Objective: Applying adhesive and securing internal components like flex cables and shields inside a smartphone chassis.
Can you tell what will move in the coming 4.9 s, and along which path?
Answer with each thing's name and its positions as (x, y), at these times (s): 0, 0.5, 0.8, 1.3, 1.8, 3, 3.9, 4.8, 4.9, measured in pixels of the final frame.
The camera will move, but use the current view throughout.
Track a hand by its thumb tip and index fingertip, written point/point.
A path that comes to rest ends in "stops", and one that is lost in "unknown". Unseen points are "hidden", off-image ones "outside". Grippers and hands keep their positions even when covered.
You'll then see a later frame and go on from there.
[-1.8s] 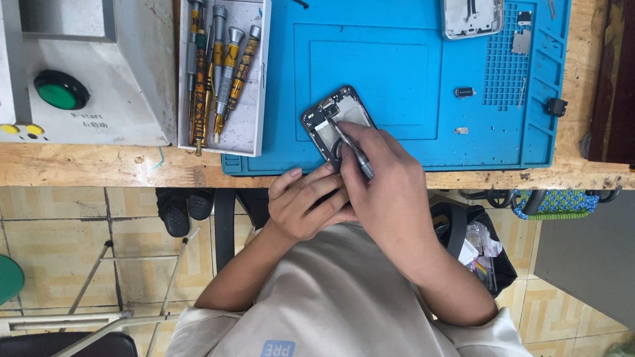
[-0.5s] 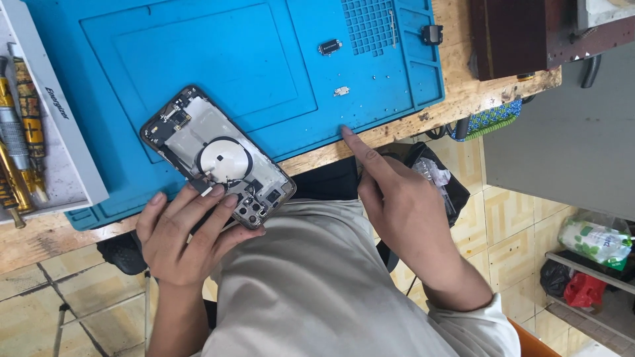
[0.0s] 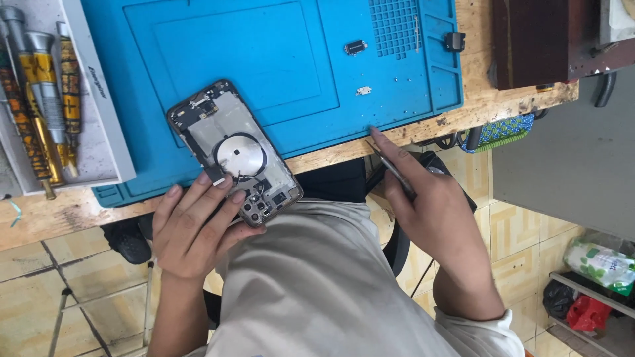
open phone chassis with charging coil: (234, 154) (215, 184) (208, 186) (208, 182) (184, 198) (188, 159) (174, 143) (152, 98) (151, 99)
thick silver screwdriver with yellow band: (394, 171) (22, 108) stops
orange-black patterned craft knife: (24, 129) (24, 129) (24, 129) (24, 129) (24, 129) hidden (340, 115) (320, 109) (319, 108)
left hand: (262, 225)/(239, 196) (242, 243)/(212, 219) (225, 262)/(205, 223) (243, 247)/(207, 227) (208, 252)/(175, 237) (187, 232)/(177, 214) (205, 208)/(137, 151) (165, 87)/(151, 81) (165, 87)/(151, 81)
right hand: (393, 180)/(377, 131) outside (57, 107)/(54, 90) (51, 79)/(10, 65) outside outside/(159, 13) (252, 107)/(268, 96) (234, 94)/(249, 83) (233, 94)/(248, 83)

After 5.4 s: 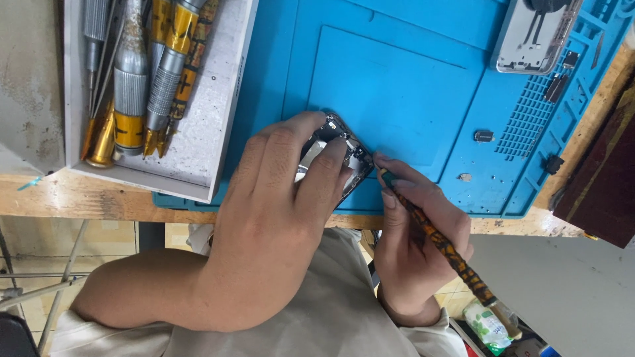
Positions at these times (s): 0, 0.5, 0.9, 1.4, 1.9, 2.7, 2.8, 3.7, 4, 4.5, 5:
open phone chassis with charging coil: (325, 164) (325, 164) (325, 164) (326, 168) (326, 169) (324, 166) (323, 165) (321, 168) (323, 170) (326, 170) (335, 172)
orange-black patterned craft knife: (444, 246) (458, 232) (462, 229) (465, 225) (464, 230) (467, 216) (469, 214) (467, 216) (462, 230) (466, 218) (450, 232)
left hand: (352, 162)/(338, 145) (349, 157)/(340, 147) (348, 153)/(341, 144) (347, 153)/(343, 145) (348, 156)/(346, 143) (340, 148)/(342, 141) (340, 149)/(343, 142) (335, 149)/(337, 150) (338, 149)/(340, 152) (343, 154)/(342, 151) (358, 158)/(369, 147)
right hand: (390, 197)/(406, 186) (395, 188)/(413, 183) (394, 185)/(415, 181) (395, 180)/(420, 178) (394, 189)/(414, 181) (403, 177)/(417, 169) (405, 177)/(418, 172) (393, 175)/(413, 166) (388, 185)/(397, 176) (393, 180)/(410, 171) (395, 193)/(408, 182)

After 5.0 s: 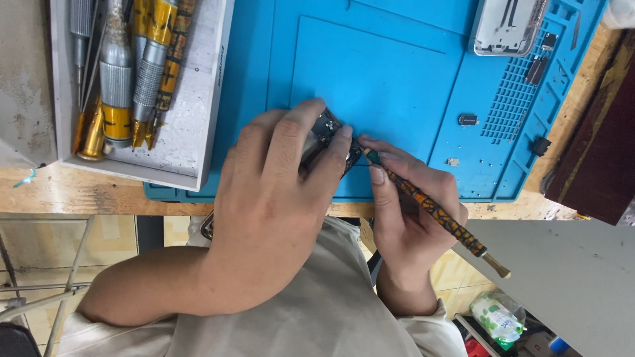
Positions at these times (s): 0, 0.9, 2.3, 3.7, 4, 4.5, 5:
open phone chassis with charging coil: (316, 154) (313, 154) (312, 157) (319, 179) (309, 194) (296, 226) (315, 216)
orange-black patterned craft knife: (429, 205) (434, 208) (435, 211) (445, 224) outside outside (623, 311)
left hand: (337, 139)/(346, 127) (329, 136)/(341, 121) (332, 135)/(339, 131) (308, 140)/(315, 155) (333, 180)/(322, 167) (244, 338)/(281, 330) (325, 312)/(344, 308)
right hand: (375, 171)/(387, 160) (380, 174)/(396, 168) (380, 175)/(391, 166) (393, 187)/(409, 177) (570, 238)/outside outside (472, 334)/(486, 252)

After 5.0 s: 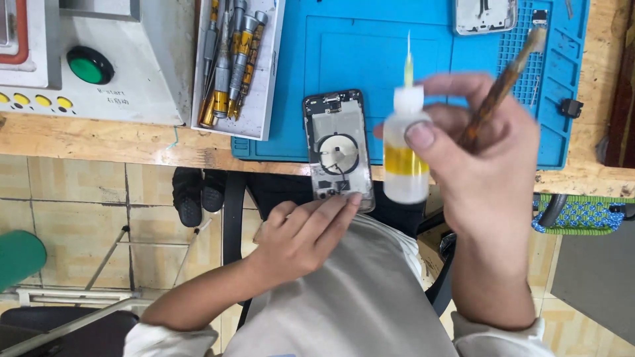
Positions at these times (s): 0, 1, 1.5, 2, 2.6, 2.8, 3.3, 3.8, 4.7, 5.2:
open phone chassis with charging coil: (338, 152) (348, 136) (348, 148) (348, 148) (345, 135) (347, 134) stops
orange-black patterned craft knife: (498, 91) (382, 118) (391, 117) outside (410, 151) (375, 153) (415, 46) (404, 32) (401, 44) (398, 44)
needle-tip squeeze bottle with yellow tape: (407, 147) (375, 147) (387, 141) outside outside stops
left hand: (344, 211)/(355, 198) (380, 202)/(381, 190) unknown
right hand: (403, 129)/(416, 92) (361, 130)/(391, 155) (368, 133)/(370, 130) outside (395, 131)/(378, 130) (354, 140)/(350, 113) (374, 51)/(381, 47) (355, 52)/(362, 64) (350, 66)/(355, 56) (348, 68)/(349, 56)

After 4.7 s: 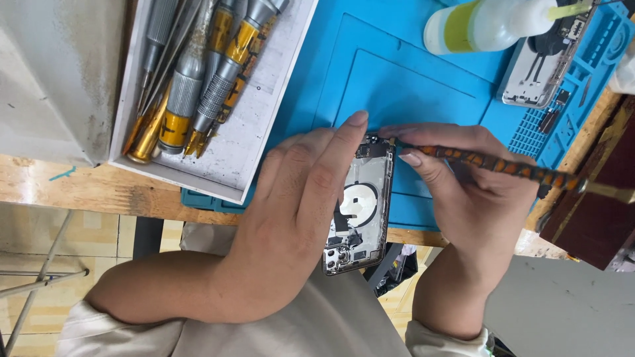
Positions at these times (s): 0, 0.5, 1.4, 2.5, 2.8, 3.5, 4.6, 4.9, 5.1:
open phone chassis with charging coil: (358, 203) (358, 204) (359, 205) (368, 203) stops
orange-black patterned craft knife: (496, 165) (495, 166) (500, 162) (437, 265) (467, 299) (398, 211) (392, 201) stops
left hand: (332, 158)/(358, 120) (337, 165)/(362, 124) (333, 166)/(359, 127) (349, 199)/(374, 122) (352, 198)/(378, 132) (350, 196)/(384, 143) (346, 186)/(373, 156) (351, 185)/(378, 158) (369, 188)/(386, 159)
right hand: (405, 150)/(415, 135) (404, 154)/(409, 137) (411, 153)/(413, 138) (411, 318)/(419, 254) (470, 325)/(438, 275) (409, 229)/(408, 200) (406, 222)/(402, 197) stops

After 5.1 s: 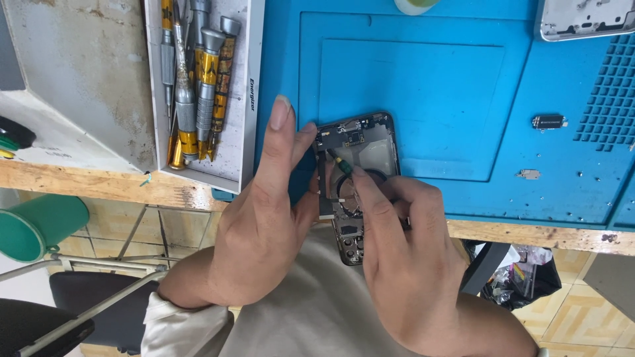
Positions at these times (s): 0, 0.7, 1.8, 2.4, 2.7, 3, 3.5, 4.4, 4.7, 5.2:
open phone chassis with charging coil: (358, 186) (366, 194) (380, 202) (376, 199) (368, 202) (348, 200) (338, 196) (363, 196) stops
orange-black patterned craft knife: (352, 177) (375, 198) (391, 178) (406, 190) (399, 199) (387, 200) (378, 193) (383, 177) stops
left hand: (330, 167)/(286, 133) (304, 164)/(333, 124) (371, 154)/(374, 128) (361, 154)/(370, 129) (331, 165)/(347, 143) (320, 173)/(327, 149) (321, 167)/(320, 147) (345, 171)/(342, 147) stops
right hand: (377, 200)/(360, 172) (390, 215)/(384, 190) (409, 205)/(398, 178) (413, 210)/(414, 184) (406, 217)/(408, 187) (399, 210)/(392, 184) (390, 201)/(383, 179) (398, 204)/(393, 174) stops

